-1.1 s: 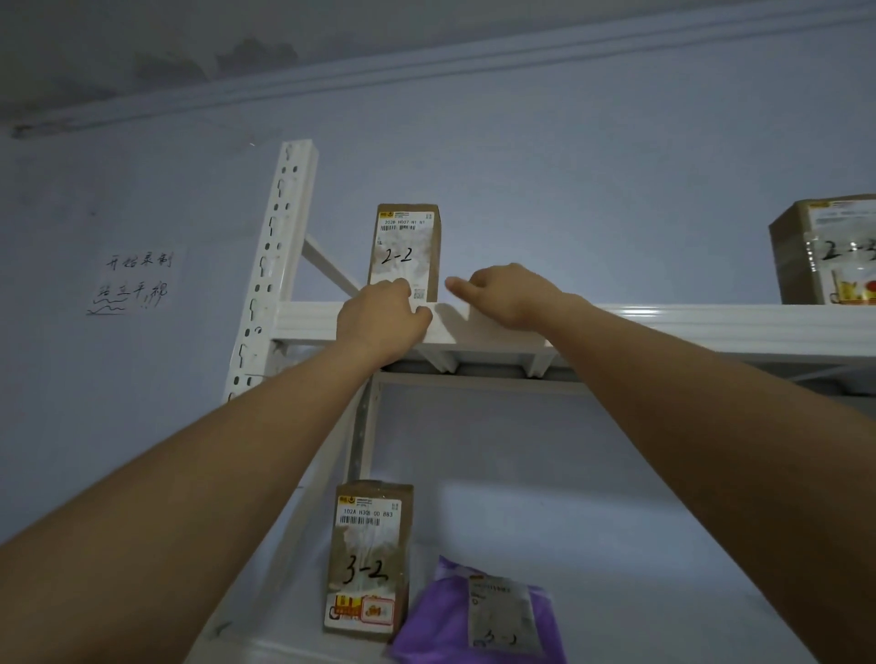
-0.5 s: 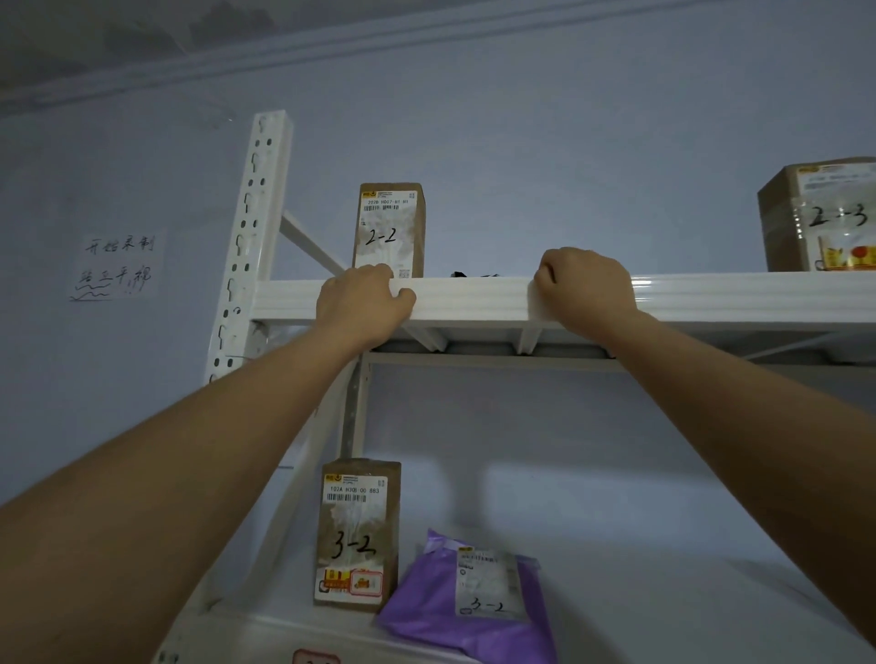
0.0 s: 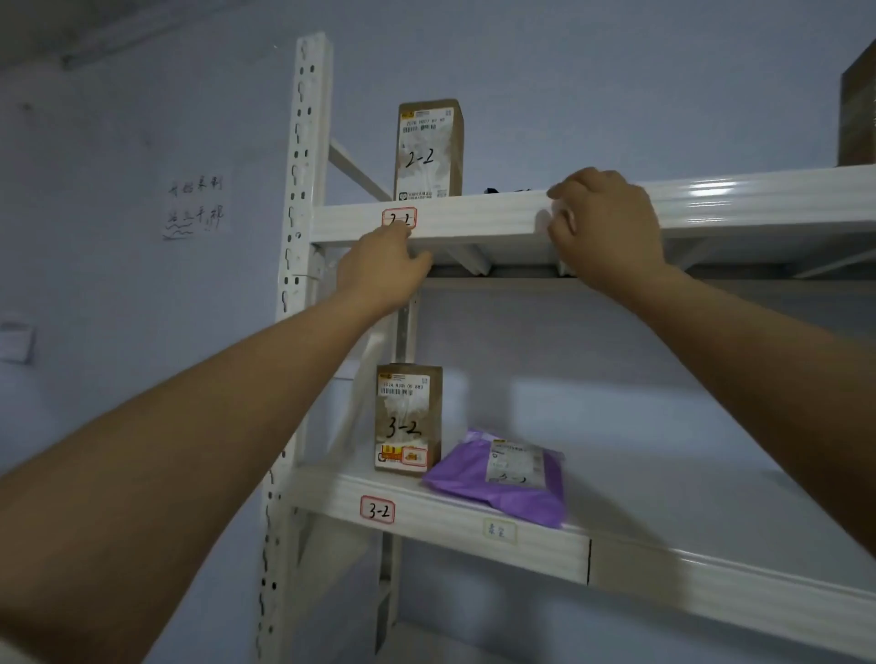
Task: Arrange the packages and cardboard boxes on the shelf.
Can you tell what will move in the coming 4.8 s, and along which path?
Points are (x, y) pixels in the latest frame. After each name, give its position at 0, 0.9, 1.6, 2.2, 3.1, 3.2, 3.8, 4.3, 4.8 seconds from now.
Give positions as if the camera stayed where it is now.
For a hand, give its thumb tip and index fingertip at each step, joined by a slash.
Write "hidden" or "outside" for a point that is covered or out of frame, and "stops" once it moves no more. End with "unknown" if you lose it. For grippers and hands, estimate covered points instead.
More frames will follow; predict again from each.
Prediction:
purple plastic mailer bag: (500, 476) (500, 476) (462, 466) (513, 466) (535, 460) stops
left hand: (423, 245)/(411, 234) (391, 463)/(385, 461) (407, 460)/(406, 453) (478, 488)/(478, 467) (442, 660)/(434, 603) outside/(423, 634) outside outside outside
right hand: (560, 204)/(558, 189) (418, 464)/(432, 471) (481, 450)/(502, 453) (527, 480)/(538, 493) (448, 641)/(448, 614) outside/(438, 653) outside outside outside

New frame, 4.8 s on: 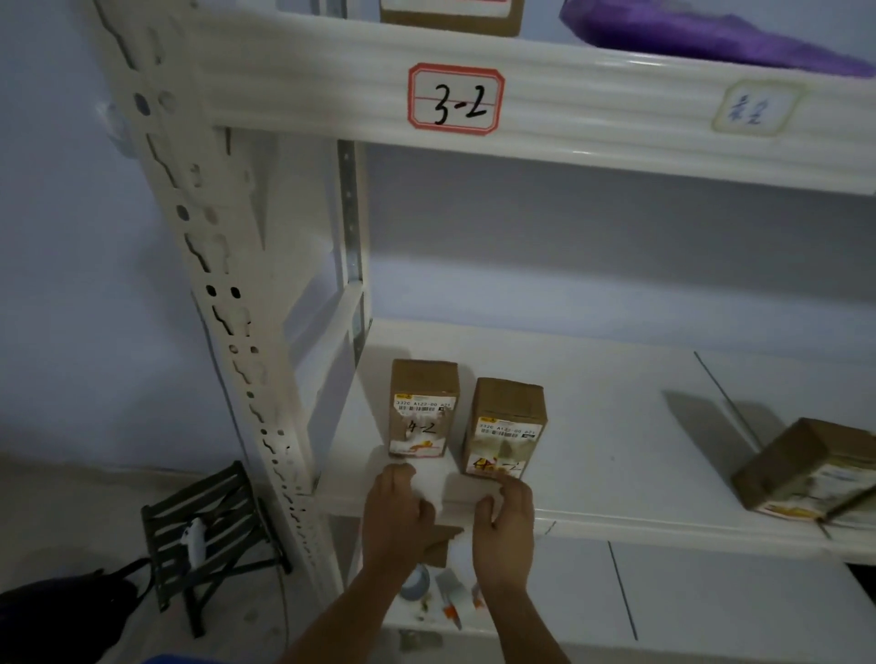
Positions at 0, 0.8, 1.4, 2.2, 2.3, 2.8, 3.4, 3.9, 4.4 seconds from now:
small cardboard box marked 4-3 with orange label patch: (803, 470) (803, 470) (803, 470) (791, 448) (796, 446) (813, 452) (813, 452) hidden hidden
small cardboard box marked 4-3 with white label: (860, 504) (860, 504) (860, 504) (874, 460) outside outside outside outside hidden
left hand: (423, 503)/(414, 471) (506, 524)/(495, 484) (815, 528)/(758, 450) (777, 496)/(749, 440) (780, 493)/(757, 440) (772, 515)/(721, 458) outside outside outside
right hand: (491, 496)/(495, 476) (574, 509)/(579, 481) outside (839, 495)/(858, 473) (838, 493)/(859, 471) outside outside outside outside

